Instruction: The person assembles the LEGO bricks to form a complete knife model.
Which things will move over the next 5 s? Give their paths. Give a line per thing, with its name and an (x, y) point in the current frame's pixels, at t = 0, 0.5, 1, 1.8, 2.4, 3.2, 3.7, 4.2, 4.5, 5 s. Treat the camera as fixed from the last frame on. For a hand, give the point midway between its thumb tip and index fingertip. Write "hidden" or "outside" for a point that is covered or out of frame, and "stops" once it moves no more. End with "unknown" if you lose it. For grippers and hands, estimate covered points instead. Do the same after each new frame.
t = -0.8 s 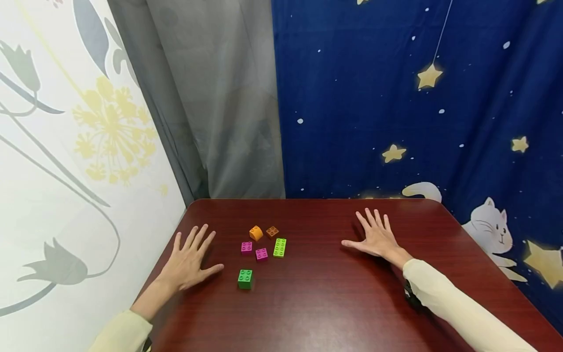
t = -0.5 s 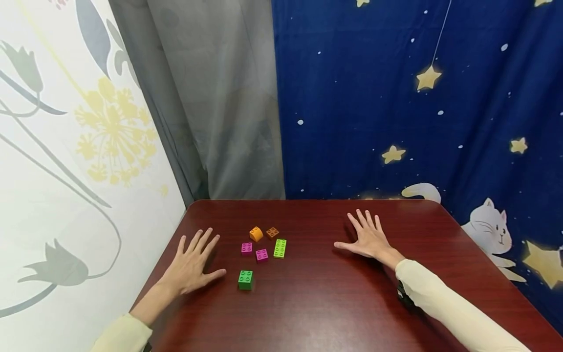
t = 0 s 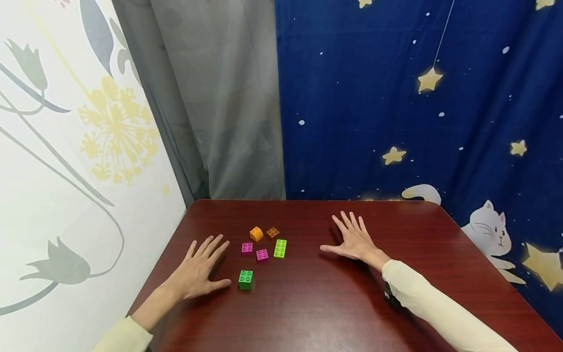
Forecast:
lime green long plate: (280, 248) (280, 248) (280, 248) (280, 248) (284, 251) (285, 250) (281, 252) (265, 259) (257, 264) (253, 267)
left hand: (224, 262) (233, 266) (239, 272) (243, 278) stops
right hand: (323, 232) (307, 236) (290, 242) (275, 250) (277, 250) (275, 252) (272, 253) (257, 261) (249, 266) (245, 270)

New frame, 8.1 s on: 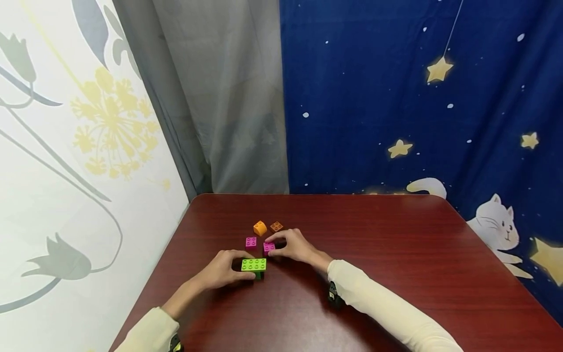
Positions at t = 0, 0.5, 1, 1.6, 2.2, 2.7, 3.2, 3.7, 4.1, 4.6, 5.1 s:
magenta square brick: (269, 248) (263, 246) (255, 256) (253, 261) stops
right hand: (261, 249) (255, 248) (247, 257) (245, 263) (245, 264) (251, 247) (248, 243) (247, 249) (253, 252) (255, 247) (250, 247)

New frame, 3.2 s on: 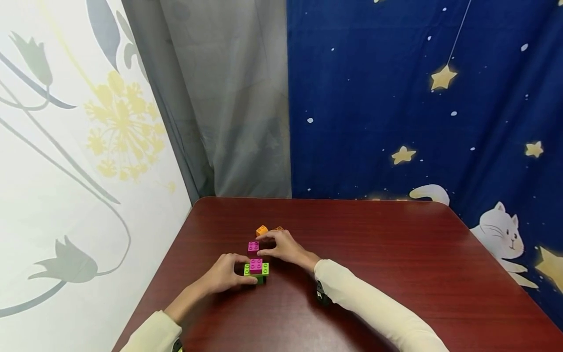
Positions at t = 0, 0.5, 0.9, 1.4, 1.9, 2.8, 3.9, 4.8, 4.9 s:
magenta square brick: (253, 247) (254, 249) (261, 254) (264, 250) (261, 251) (256, 262) stops
right hand: (251, 247) (250, 253) (256, 256) (257, 251) (253, 251) (248, 263) (248, 266) (269, 246) (274, 240)

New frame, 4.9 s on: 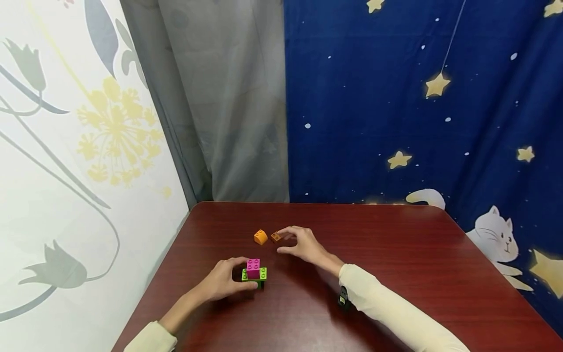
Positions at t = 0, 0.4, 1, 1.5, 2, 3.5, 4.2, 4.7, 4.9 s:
brown square plate: (277, 236) (277, 236) (278, 240) (280, 244) (275, 245) (254, 261) stops
right hand: (272, 243) (272, 238) (271, 243) (271, 245) (266, 246) (244, 262) (244, 264) (250, 254) (256, 245)

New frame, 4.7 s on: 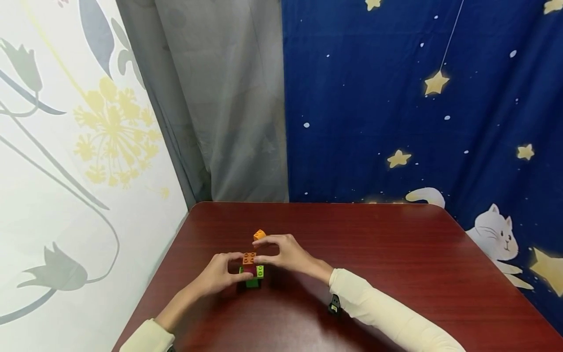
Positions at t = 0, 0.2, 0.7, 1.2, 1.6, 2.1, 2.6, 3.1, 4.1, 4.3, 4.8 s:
orange curved brick: (259, 236) (259, 236) (260, 236) (264, 244) (272, 245) (273, 243) (264, 241) (255, 246) (252, 250) stops
left hand: (247, 270) (247, 270) (248, 260) stops
right hand: (248, 253) (254, 244) (255, 239) (258, 245) (266, 246) (266, 245) (257, 244) (247, 247) (244, 251) stops

